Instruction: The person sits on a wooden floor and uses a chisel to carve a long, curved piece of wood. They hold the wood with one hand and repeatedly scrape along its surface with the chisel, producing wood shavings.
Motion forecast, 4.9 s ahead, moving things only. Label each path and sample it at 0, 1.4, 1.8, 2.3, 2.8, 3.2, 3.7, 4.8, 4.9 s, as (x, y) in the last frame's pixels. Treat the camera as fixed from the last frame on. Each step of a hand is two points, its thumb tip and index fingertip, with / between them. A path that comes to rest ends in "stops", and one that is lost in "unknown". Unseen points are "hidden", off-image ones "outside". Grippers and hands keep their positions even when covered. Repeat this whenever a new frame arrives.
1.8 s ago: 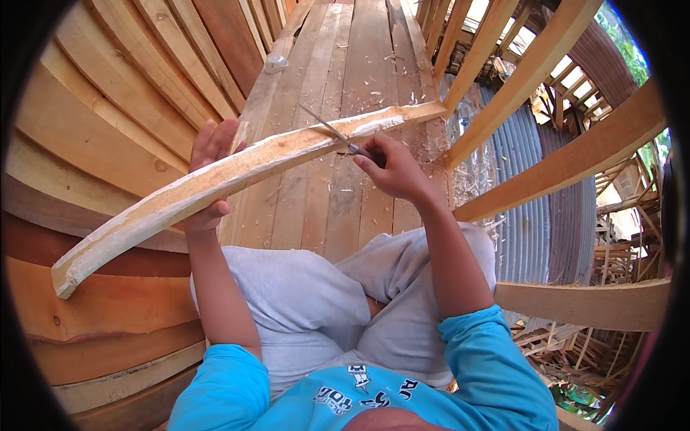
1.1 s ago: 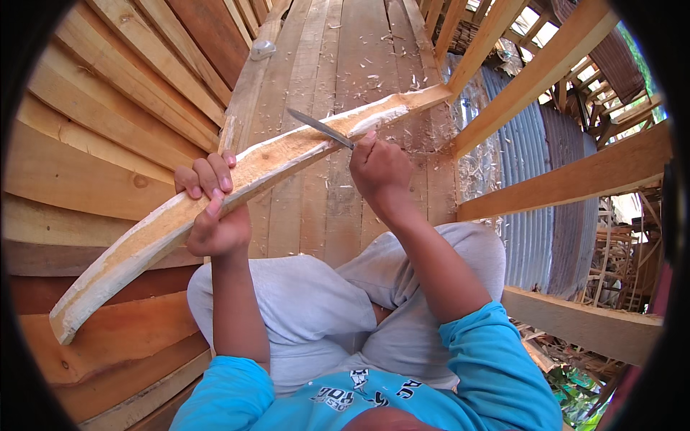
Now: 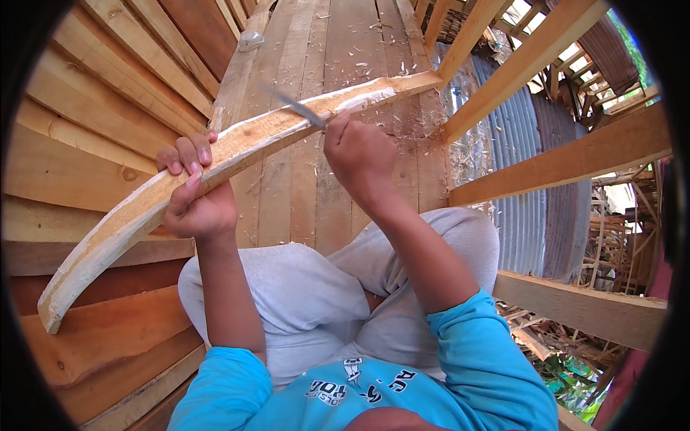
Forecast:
long curved piece of wood: (233, 149) (227, 151) (228, 151) (233, 147) (229, 149) (226, 157) (193, 173) stops
carving knife with dark handle: (315, 119) (328, 117) (337, 111) (378, 97) (390, 93) (334, 106) (334, 107) (346, 103) (346, 105)
left hand: (196, 183)/(176, 167) (195, 181)/(175, 167) (195, 185)/(175, 169) (197, 181)/(177, 165) (200, 182)/(180, 163) (231, 175)/(222, 135) (335, 328)/(345, 317) (309, 411)/(328, 400) (330, 303)/(312, 296)
right hand: (355, 110)/(355, 139) (364, 109)/(367, 134) (373, 106)/(374, 134) (387, 105)/(385, 127) (406, 98)/(398, 121) (361, 105)/(361, 134) (357, 101)/(360, 125) (360, 99)/(365, 123) (363, 100)/(366, 124)

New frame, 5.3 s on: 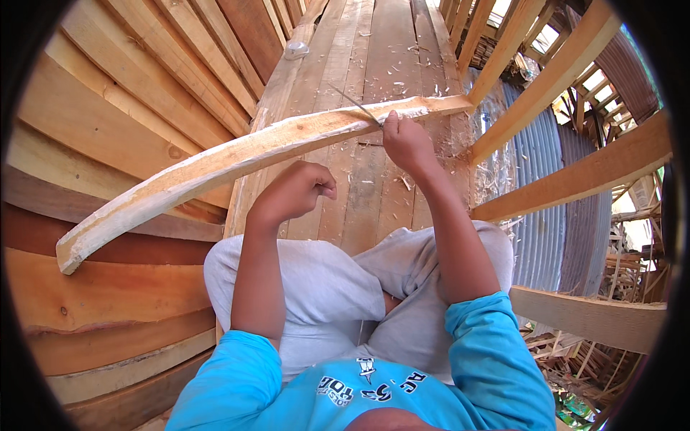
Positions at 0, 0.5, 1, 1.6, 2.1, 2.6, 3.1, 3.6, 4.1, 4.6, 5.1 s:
long curved piece of wood: (250, 152) (256, 148) (275, 142) (289, 126) (284, 129) (280, 129) (280, 130) (270, 135) (272, 128) (263, 127) (271, 132)
carving knife with dark handle: (371, 116) (397, 101) (396, 110) (420, 112) (380, 118) (383, 122) (422, 110) (383, 128) (435, 120) (465, 122) (396, 158)
left hand: (328, 197)/(328, 193) (306, 172)/(297, 135) (249, 163)/(237, 118) (258, 160)/(242, 149) (255, 160)/(240, 152) (256, 156)/(242, 151) (261, 157)/(245, 149) (256, 160)/(241, 152) (260, 156)/(244, 148) stops
right hand: (392, 112)/(395, 137) (406, 116)/(410, 121) (405, 123)/(403, 141) (426, 120)/(426, 140) (402, 124)/(401, 149) (409, 123)/(408, 145) (438, 118)/(431, 138) (420, 127)/(418, 145) (439, 124)/(433, 141) (459, 128)/(455, 143) (401, 161)/(411, 166)

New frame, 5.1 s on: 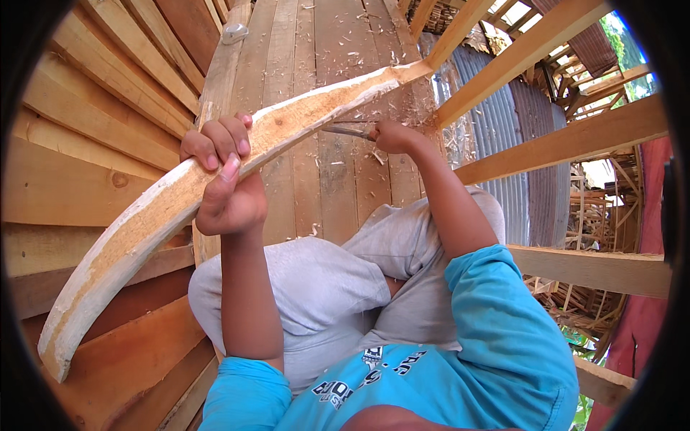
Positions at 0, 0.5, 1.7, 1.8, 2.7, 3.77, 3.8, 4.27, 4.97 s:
carving knife with dark handle: (361, 134) (351, 157) (351, 157) (351, 157) (351, 157) (394, 128) (393, 142) (401, 142) (409, 113)
left hand: (235, 172)/(209, 163) (230, 172)/(204, 164) (226, 164)/(204, 161) (225, 167)/(204, 163) (220, 171)/(199, 167) (225, 168)/(201, 163) stops
right hand: (367, 137)/(377, 140) (318, 218)/(310, 210) (425, 118)/(427, 115) (413, 126)/(418, 118) (378, 137)/(383, 129) (412, 147)/(414, 136) (413, 151)/(414, 140) (411, 146)/(411, 140) (423, 130)/(424, 129)

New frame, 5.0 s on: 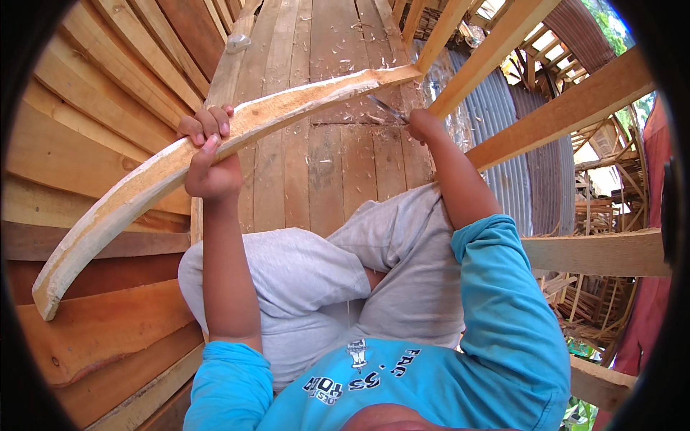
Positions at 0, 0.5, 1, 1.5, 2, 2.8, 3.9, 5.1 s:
long curved piece of wood: (237, 126) (238, 126) (236, 126) (236, 127) (238, 123) (235, 124) (233, 127) (213, 142)
carving knife with dark handle: (395, 113) (408, 111) (411, 108) (374, 128) (375, 100) (361, 110) (373, 122) (394, 114)
right hand: (412, 131)/(413, 130) (406, 130)/(409, 130) (417, 133)/(418, 135) (398, 136)/(400, 137) (380, 112)/(385, 109) (382, 127)/(382, 125) (399, 150)/(401, 154) (401, 142)/(403, 150)

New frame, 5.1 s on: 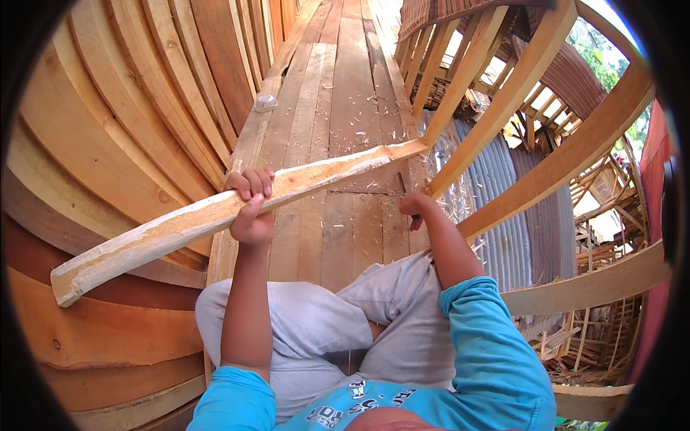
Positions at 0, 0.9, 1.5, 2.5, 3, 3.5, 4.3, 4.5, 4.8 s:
long curved piece of wood: (257, 197) (239, 200) (266, 191) (273, 191) (273, 191) (270, 190) (270, 190) (275, 186) (274, 184)
carving knife with dark handle: (404, 187) (393, 146) (343, 164) (322, 178) (352, 162) (350, 163) (345, 165) (369, 158) (371, 159)
left hand: (261, 200)/(246, 194) (262, 188)/(244, 186) (252, 190)/(237, 190) (245, 183)/(242, 192) (247, 181)/(240, 189) (243, 183)/(237, 190) (244, 181)/(235, 187) stops
right hand: (408, 211)/(410, 218) (402, 159)/(410, 173) (355, 183)/(358, 181) (355, 175)/(352, 199) (370, 169)/(367, 189) (371, 169)/(366, 189) (373, 166)/(367, 189) (388, 161)/(379, 182) (388, 159)/(381, 180)

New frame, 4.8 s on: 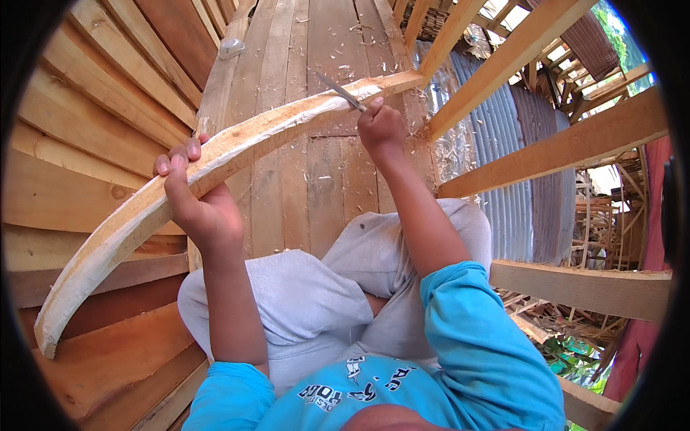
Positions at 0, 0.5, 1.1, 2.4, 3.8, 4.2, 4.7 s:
carving knife with dark handle: (351, 99) (316, 127) (395, 81) (347, 101) (344, 101) (362, 97) (359, 94)
right hand: (374, 98)/(367, 124) (358, 112)/(355, 138) (402, 82)/(395, 100) (371, 98)/(370, 120) (378, 96)/(376, 115) stops

